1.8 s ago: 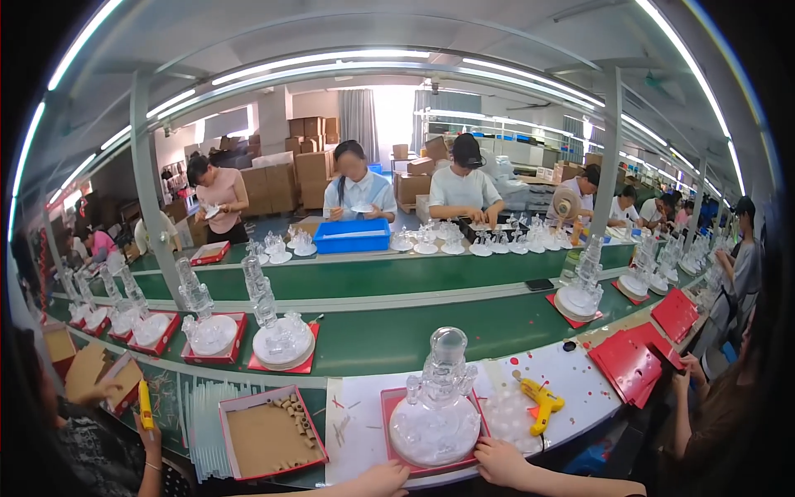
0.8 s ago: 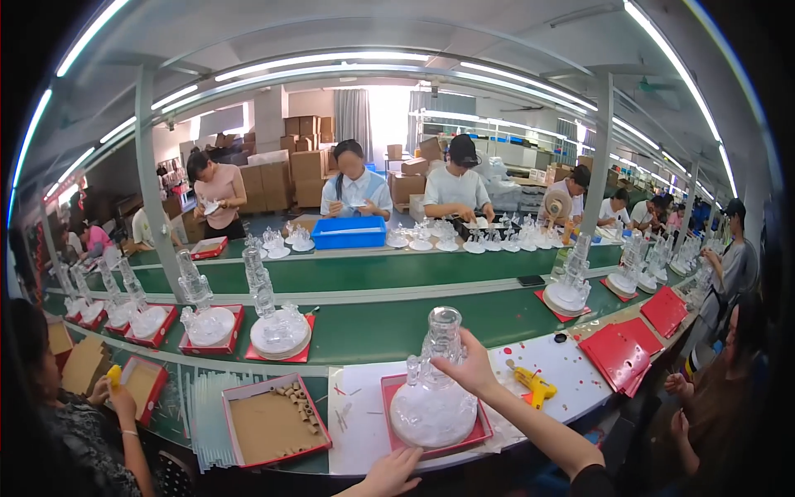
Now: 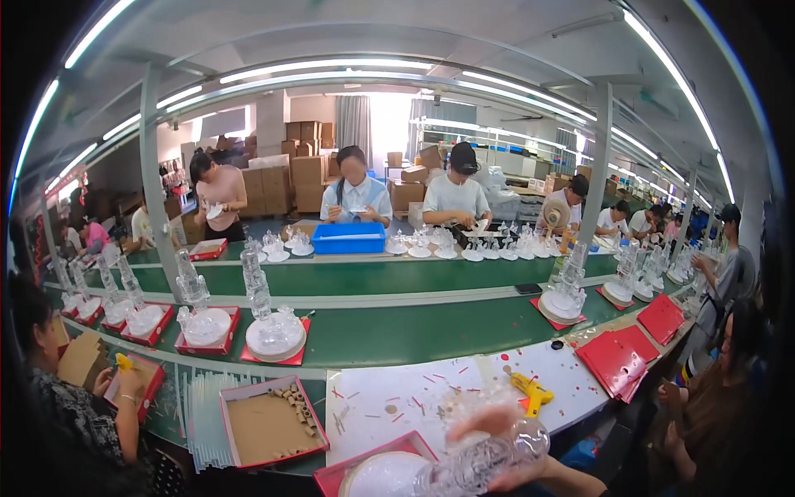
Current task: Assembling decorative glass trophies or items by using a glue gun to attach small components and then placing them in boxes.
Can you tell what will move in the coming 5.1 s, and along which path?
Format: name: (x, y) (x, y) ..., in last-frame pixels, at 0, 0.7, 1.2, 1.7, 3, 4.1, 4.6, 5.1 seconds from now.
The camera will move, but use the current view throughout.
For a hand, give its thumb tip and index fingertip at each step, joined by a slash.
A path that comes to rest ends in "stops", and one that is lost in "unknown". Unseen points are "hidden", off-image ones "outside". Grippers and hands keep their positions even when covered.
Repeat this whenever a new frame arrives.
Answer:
clear glass trophy on round white base: (447, 476) (465, 476) (434, 432) (418, 395) (429, 384) stops
shallow red box tray: (384, 478) (399, 471) (421, 451) (422, 421) stops
yellow glue gun: (533, 393) (533, 393) (533, 393) (533, 393) (548, 380) (488, 456) (485, 463) (487, 462)
left hand: (365, 470)/(383, 464) (378, 425)/(414, 423) (328, 473)/(375, 468) (297, 451)/(301, 443) (302, 470)/(308, 456) (389, 456)/(388, 445) (395, 457)/(396, 444) (401, 459)/(400, 446)
right hand: (478, 484)/(476, 421) outside/(504, 452) (489, 378)/(488, 361) (451, 369)/(455, 341) (542, 407)/(546, 399) (491, 495)/(470, 475) outside/(468, 480) outside/(475, 483)

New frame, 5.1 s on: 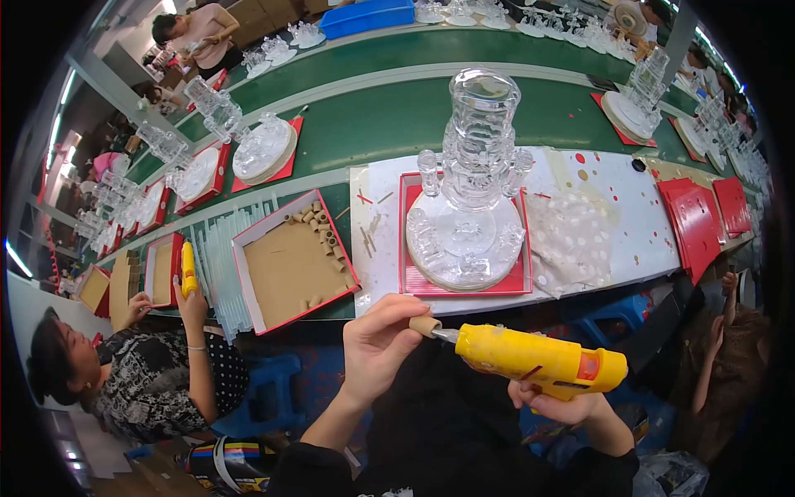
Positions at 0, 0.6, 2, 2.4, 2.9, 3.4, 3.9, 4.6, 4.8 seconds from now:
yellow glue gun: (547, 360) (549, 360) (548, 367) (575, 310) (594, 232) stops
small brown cardboard tube: (425, 326) (425, 330) (423, 331) (418, 325) (465, 326) (527, 329) (561, 329) (534, 288) (532, 289)
small white plastic cap: hidden hidden hidden hidden (546, 280) (546, 280) (534, 285) (519, 291) (518, 290)
left hand: (421, 335)/(424, 306) (424, 338)/(424, 312) (423, 338)/(420, 317) (418, 333)/(413, 311) (462, 333)/(470, 315) (524, 336)/(530, 319) (526, 299)/(538, 271) (511, 298)/(519, 280) (510, 299)/(518, 280)
right hand: (531, 407)/(522, 378) (534, 405)/(531, 393) (534, 409)/(524, 397) (559, 349)/(553, 312) (593, 247)/(597, 259) (534, 325)/(525, 321) (571, 330)/(562, 327) (542, 293)/(540, 284) (542, 294)/(539, 283)

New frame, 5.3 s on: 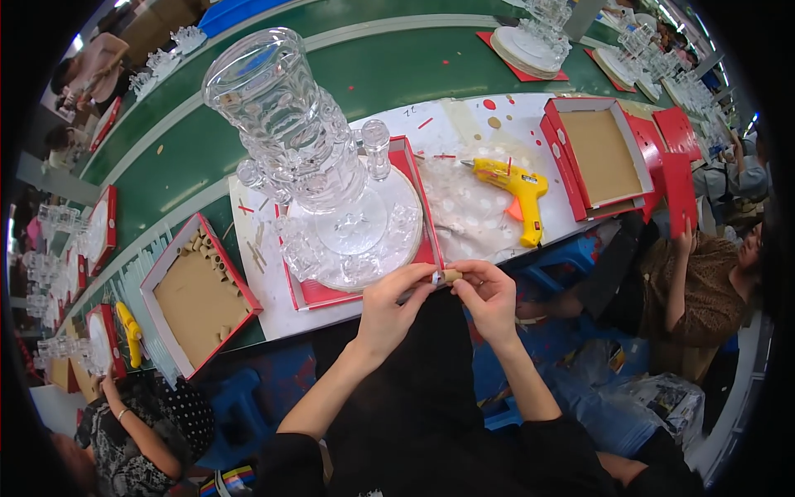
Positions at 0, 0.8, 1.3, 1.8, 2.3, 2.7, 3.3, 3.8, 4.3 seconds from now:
yellow glue gun: (519, 188) (519, 188) (519, 188) (519, 188) (517, 187) (545, 195) (535, 293) (529, 300) (527, 299)
small brown cardboard tube: (451, 276) (444, 277) (443, 278) (446, 279) (440, 277) stops
small white plastic cap: (437, 278) (434, 278) (433, 279) (435, 281) (428, 278) (419, 281) (424, 274) stops
right hand: (457, 282)/(454, 265) (450, 285)/(450, 267) (449, 287)/(449, 270) (452, 287)/(452, 274) (525, 221)/(537, 206) (542, 239)/(539, 222) (524, 318)/(518, 287) (519, 323)/(516, 298) (517, 323)/(514, 299)

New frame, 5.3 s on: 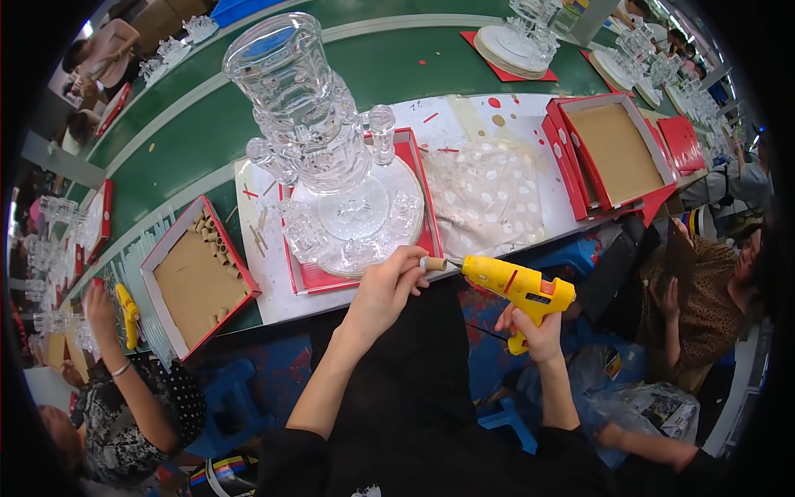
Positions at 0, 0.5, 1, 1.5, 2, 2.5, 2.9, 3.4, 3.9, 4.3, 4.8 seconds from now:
yellow glue gun: (525, 290) (524, 291) (523, 295) (524, 293) (525, 291) (520, 293) (516, 291) (535, 239) (524, 175) stops
right hand: (514, 313)/(513, 290) (514, 314)/(513, 291) (514, 318)/(512, 297) (514, 317)/(513, 293) (513, 318)/(514, 293) (510, 316)/(513, 292) (502, 318)/(510, 288) (521, 256)/(522, 253) (509, 186)/(505, 186) stops

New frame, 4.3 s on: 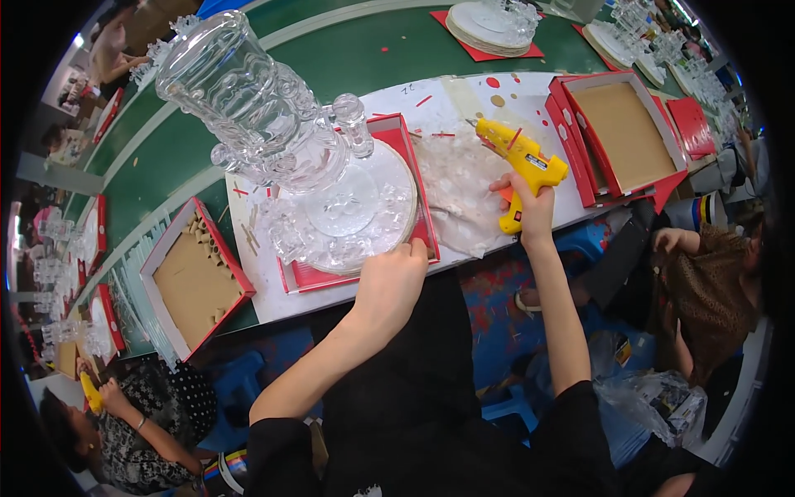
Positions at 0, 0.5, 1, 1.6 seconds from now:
left hand: (410, 266)/(414, 257) (418, 265)/(421, 255) (433, 267)/(421, 259) (330, 263)/(311, 247)

